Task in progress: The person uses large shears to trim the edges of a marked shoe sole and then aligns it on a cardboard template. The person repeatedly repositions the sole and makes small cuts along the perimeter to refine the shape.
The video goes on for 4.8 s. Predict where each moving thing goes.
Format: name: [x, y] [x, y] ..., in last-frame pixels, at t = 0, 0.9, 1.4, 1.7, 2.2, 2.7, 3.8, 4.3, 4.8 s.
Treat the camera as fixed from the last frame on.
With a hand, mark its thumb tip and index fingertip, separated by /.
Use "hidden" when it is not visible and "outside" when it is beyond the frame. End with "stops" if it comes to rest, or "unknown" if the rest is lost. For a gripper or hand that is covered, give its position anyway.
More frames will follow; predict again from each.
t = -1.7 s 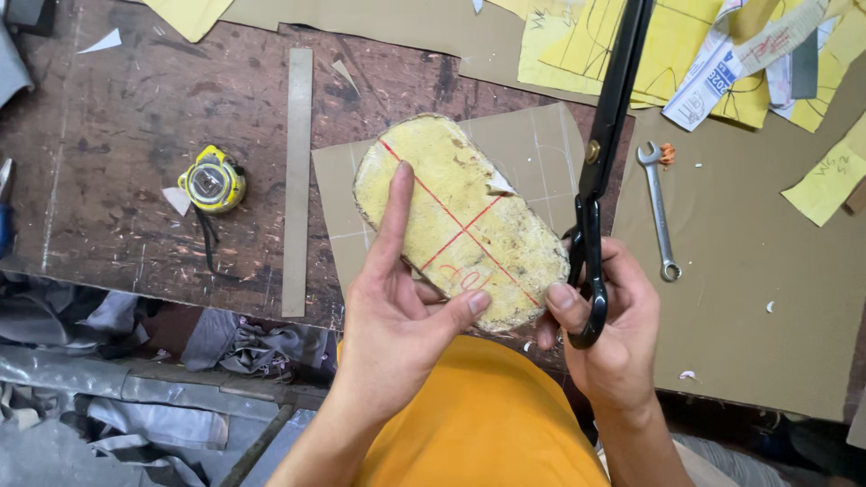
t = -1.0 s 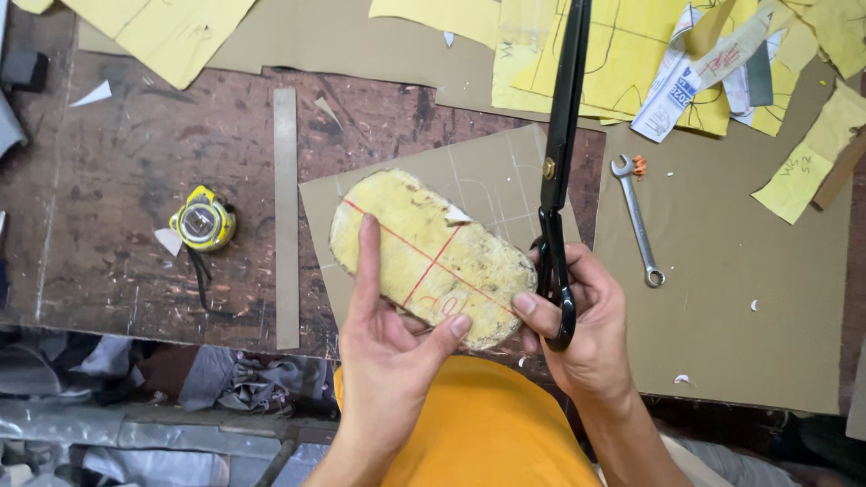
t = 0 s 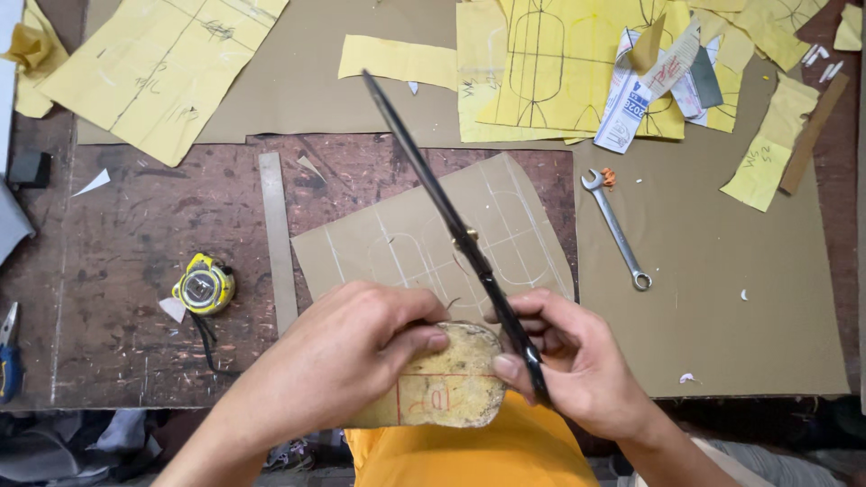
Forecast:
large black shears: [467, 246] [538, 215] [552, 209] [521, 233] [494, 320] [477, 373] [483, 382] [491, 380] [497, 378]
yellow oval sole with red cross and gray printed back: [413, 375] [408, 346] [382, 321] [341, 318] [313, 332] [301, 340] [308, 338] [307, 335] [313, 328]
left hand: [444, 339]/[434, 333] [339, 352]/[265, 296] [454, 368]/[379, 298] [418, 362]/[342, 290] [390, 376]/[305, 310] [389, 373]/[302, 318] [396, 373]/[310, 313] [393, 377]/[314, 310] [394, 371]/[322, 302]
right hand: [501, 366]/[498, 323] [497, 332]/[512, 302] [483, 327]/[504, 297] [535, 361]/[509, 317] unknown

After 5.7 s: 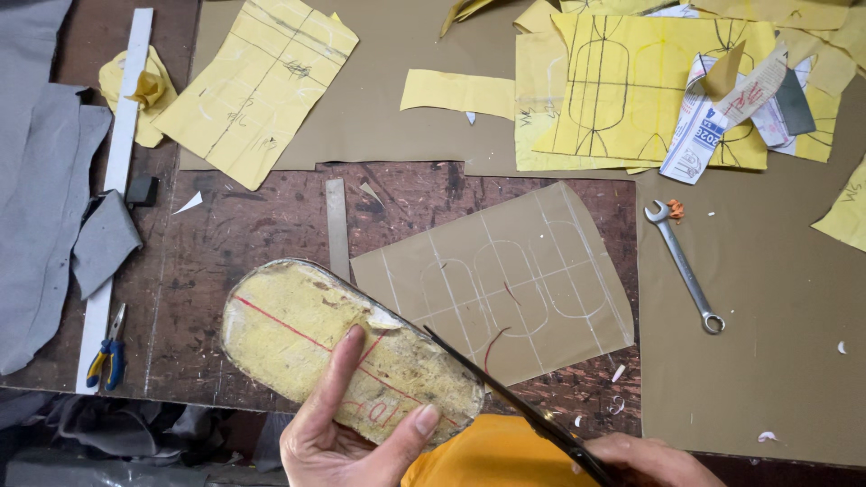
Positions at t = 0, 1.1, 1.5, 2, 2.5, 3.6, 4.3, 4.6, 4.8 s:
large black shears: [540, 422] [545, 427] [554, 422] [542, 429] [557, 424] [537, 406] [539, 369] [602, 254] [591, 251]
yellow oval sole with red cross and gray printed back: [352, 358] [363, 358] [367, 358] [367, 359] [376, 361] [367, 344] [368, 375] [392, 378] [403, 380]
left hand: [423, 406]/[362, 333] [425, 417]/[369, 336] [428, 416]/[376, 338] [433, 413]/[381, 338] [442, 416]/[391, 339] [436, 409]/[381, 327] [442, 411]/[350, 350] [468, 420]/[385, 357] [472, 418]/[385, 351]
right hand: [614, 486]/[588, 454] outside/[602, 464] outside/[611, 450] outside/[598, 457] outside/[593, 453] outside/[580, 462] [566, 452]/[559, 438] [539, 393]/[551, 347] [517, 385]/[536, 340]

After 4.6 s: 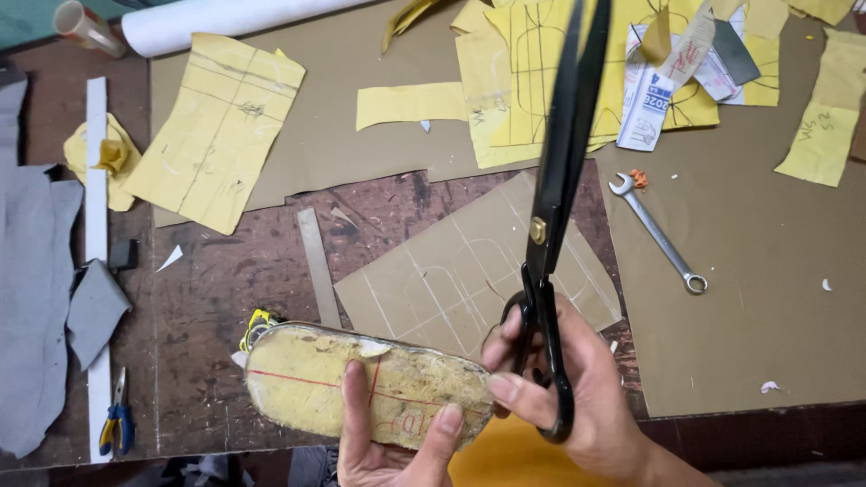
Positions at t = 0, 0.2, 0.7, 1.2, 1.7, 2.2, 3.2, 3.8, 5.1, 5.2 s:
large black shears: [544, 238] [532, 237] [500, 243] [524, 319] [548, 425] [547, 413] [540, 406] [547, 398] [485, 269] [492, 269]
yellow oval sole with red cross and gray printed back: [369, 388] [374, 391] [364, 390] [327, 420] [292, 424] [289, 411] [309, 385] [294, 375] [365, 377] [375, 372]
left hand: [450, 416]/[360, 369] [452, 414]/[358, 363] [439, 405]/[351, 348] [420, 429]/[319, 397] [389, 425]/[279, 417] [392, 409]/[287, 394] [407, 405]/[316, 360] [392, 398]/[314, 343] [444, 426]/[388, 351] [446, 427]/[392, 349]
right hand: [503, 381]/[510, 334] [481, 376]/[495, 330] [469, 380]/[484, 334] [544, 424]/[541, 353] [604, 448]/[597, 429] [605, 459]/[592, 413] [598, 485]/[580, 429] [606, 483]/[588, 438] [485, 402]/[495, 356] [486, 404]/[494, 355]

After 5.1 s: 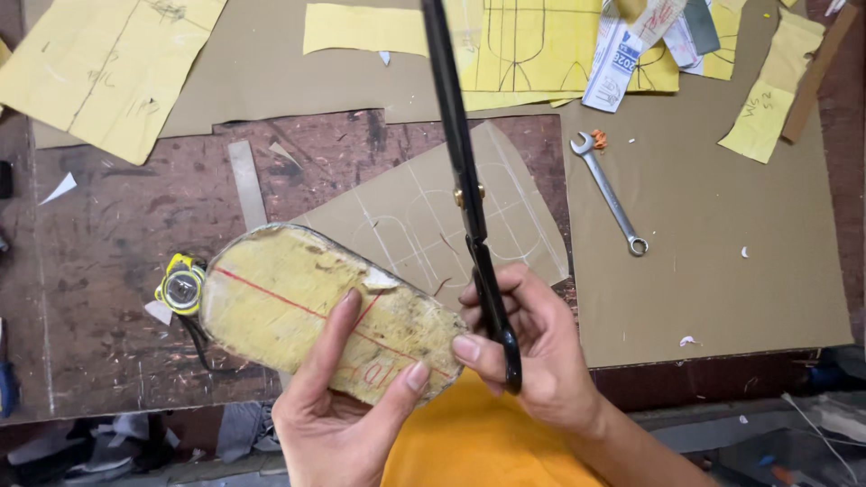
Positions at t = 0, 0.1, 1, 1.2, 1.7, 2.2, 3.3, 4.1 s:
large black shears: [470, 203] [478, 203] [477, 208] [507, 195] [553, 158] [536, 203] [509, 174] [519, 241]
yellow oval sole with red cross and gray printed back: [336, 318] [348, 313] [375, 306] [373, 306] [249, 219] stops
brown oval cardboard template marked TOP: hidden hidden hidden [453, 297] [405, 258] [313, 275] [370, 296] [395, 321]
left hand: [419, 371]/[355, 292] [421, 372]/[358, 290] [411, 365]/[368, 274] [399, 365]/[365, 291] [342, 311]/[295, 278] [363, 303]/[373, 267] [304, 311]/[286, 279] [371, 291]/[367, 272]
right hand: [465, 345]/[474, 298] [468, 347]/[473, 297] [484, 340]/[481, 299] [492, 326]/[497, 283] [515, 280]/[528, 244] [524, 340]/[510, 299] [491, 280]/[496, 256] [481, 289]/[485, 274]

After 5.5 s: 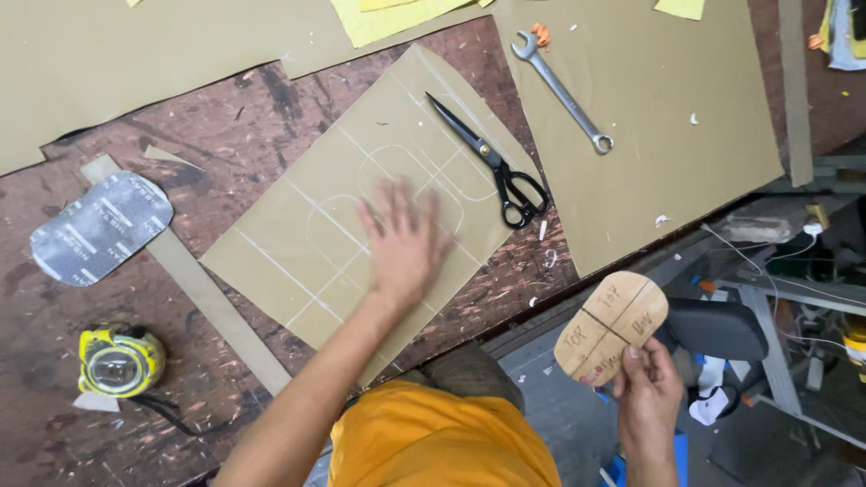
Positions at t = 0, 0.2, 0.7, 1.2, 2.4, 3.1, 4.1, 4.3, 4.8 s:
brown oval cardboard template marked TOP: [610, 327] [579, 298] [374, 249] [370, 251] [366, 247] [362, 246] [362, 243] [362, 248] [362, 251]
left hand: [451, 239]/[431, 196] [486, 365]/[509, 348] [353, 280]/[316, 242] [371, 288]/[325, 239] [380, 301]/[319, 237] [380, 300]/[318, 236] [377, 297]/[329, 234] [376, 286]/[320, 233] [371, 276]/[316, 227]
right hand: [630, 344]/[627, 332] [600, 308]/[602, 284] [400, 237]/[399, 222] [398, 244]/[399, 234] [417, 271]/[402, 237] [414, 267]/[398, 237] [403, 282]/[397, 230] [404, 285]/[396, 234] [405, 288]/[398, 238]

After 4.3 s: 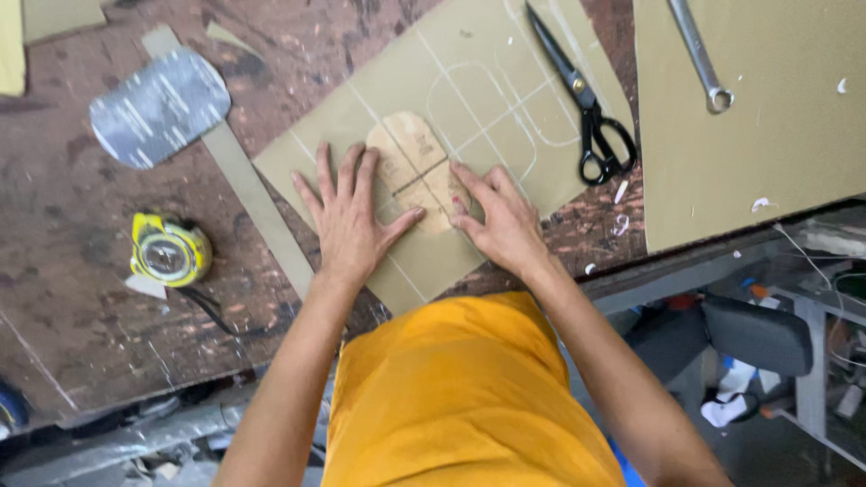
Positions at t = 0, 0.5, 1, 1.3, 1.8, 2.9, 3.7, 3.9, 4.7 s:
left hand: [423, 219]/[371, 148] [420, 206]/[368, 141] [413, 211]/[371, 149] [417, 214]/[372, 151] [415, 212]/[397, 151] [434, 231]/[414, 147] [428, 224]/[394, 134] [385, 180]/[379, 135] [393, 172]/[395, 115]
right hand: [455, 222]/[456, 163] [455, 226]/[456, 169] [459, 226]/[460, 170] [466, 225]/[469, 172] [465, 245]/[455, 211] [476, 238]/[459, 199] [454, 207]/[433, 158] stops

